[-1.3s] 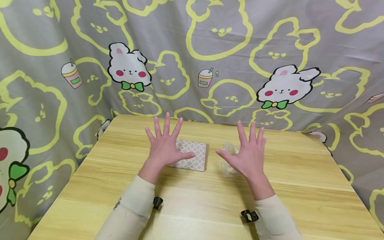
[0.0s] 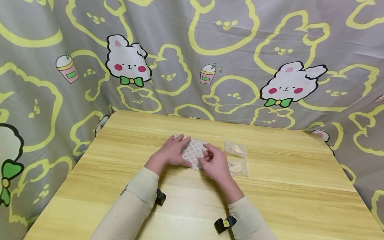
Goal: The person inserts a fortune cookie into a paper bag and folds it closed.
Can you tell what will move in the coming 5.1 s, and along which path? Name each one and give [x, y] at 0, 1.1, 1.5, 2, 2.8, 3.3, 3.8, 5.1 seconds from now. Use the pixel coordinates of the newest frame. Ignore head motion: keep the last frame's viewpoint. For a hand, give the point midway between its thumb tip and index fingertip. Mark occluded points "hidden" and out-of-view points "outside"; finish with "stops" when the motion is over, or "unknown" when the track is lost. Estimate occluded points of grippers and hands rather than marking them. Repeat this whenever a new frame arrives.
left hand: [191, 151] [190, 156] [194, 156] [197, 156] stops
right hand: [201, 153] [201, 161] [199, 161] [200, 160] [198, 158] [199, 158] [199, 159] [213, 155]

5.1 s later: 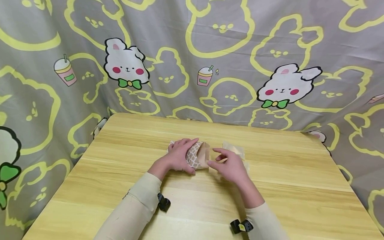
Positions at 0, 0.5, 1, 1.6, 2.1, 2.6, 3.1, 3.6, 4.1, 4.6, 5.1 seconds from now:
wrapped fortune cookie: [244, 168] [244, 168] [236, 170] [233, 170] [232, 170] [231, 170] [232, 171] [222, 166] [214, 160] [212, 160] [207, 158]
right hand: [211, 156] [231, 163] [241, 171] [242, 184] [240, 173] [237, 172] [237, 175] [227, 169] [218, 164] [216, 161] [212, 160]

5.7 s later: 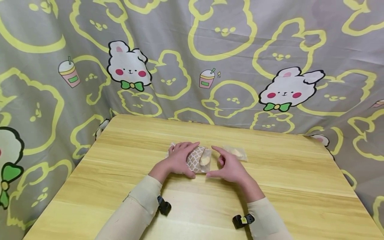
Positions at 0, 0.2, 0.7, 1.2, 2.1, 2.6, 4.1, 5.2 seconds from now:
wrapped fortune cookie: [236, 153] [236, 153] [236, 153] [236, 153] [236, 153] [236, 153] [231, 152] [228, 153]
right hand: [209, 161] [212, 161] [209, 163] [205, 163] [203, 161] [238, 150] [236, 156] [231, 157]

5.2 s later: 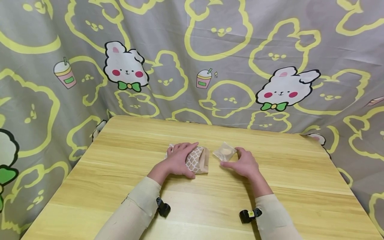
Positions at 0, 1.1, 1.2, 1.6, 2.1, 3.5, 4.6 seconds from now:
wrapped fortune cookie: [225, 153] [219, 158] [216, 159] [212, 159] [208, 158] [203, 157] [201, 157]
right hand: [229, 157] [223, 164] [221, 165] [217, 163] [211, 161] [209, 162] [206, 163]

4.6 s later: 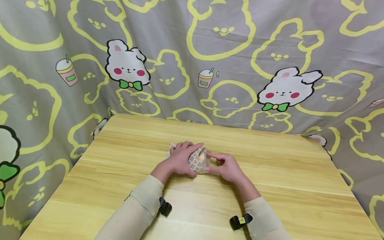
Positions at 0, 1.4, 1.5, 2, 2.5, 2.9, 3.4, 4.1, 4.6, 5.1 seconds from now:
patterned paper bag: [193, 159] [192, 160] [192, 160] [193, 159] [192, 159] [192, 159] [189, 165] [198, 179] [202, 169] [206, 165]
left hand: [200, 161] [201, 160] [201, 160] [201, 159] [201, 157] [201, 156] [200, 150] [197, 153] [204, 153] [202, 154]
right hand: [206, 163] [203, 162] [203, 162] [202, 160] [201, 163] [199, 162] [210, 156] [210, 162] [212, 155] [214, 156]

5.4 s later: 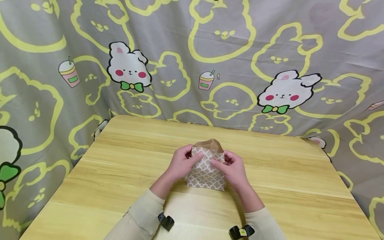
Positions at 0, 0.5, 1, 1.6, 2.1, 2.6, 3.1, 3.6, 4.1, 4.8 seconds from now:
left hand: [202, 156] [207, 158] [204, 161] [205, 161] [206, 159] [206, 159] [206, 160] [207, 158] [206, 161] [206, 163]

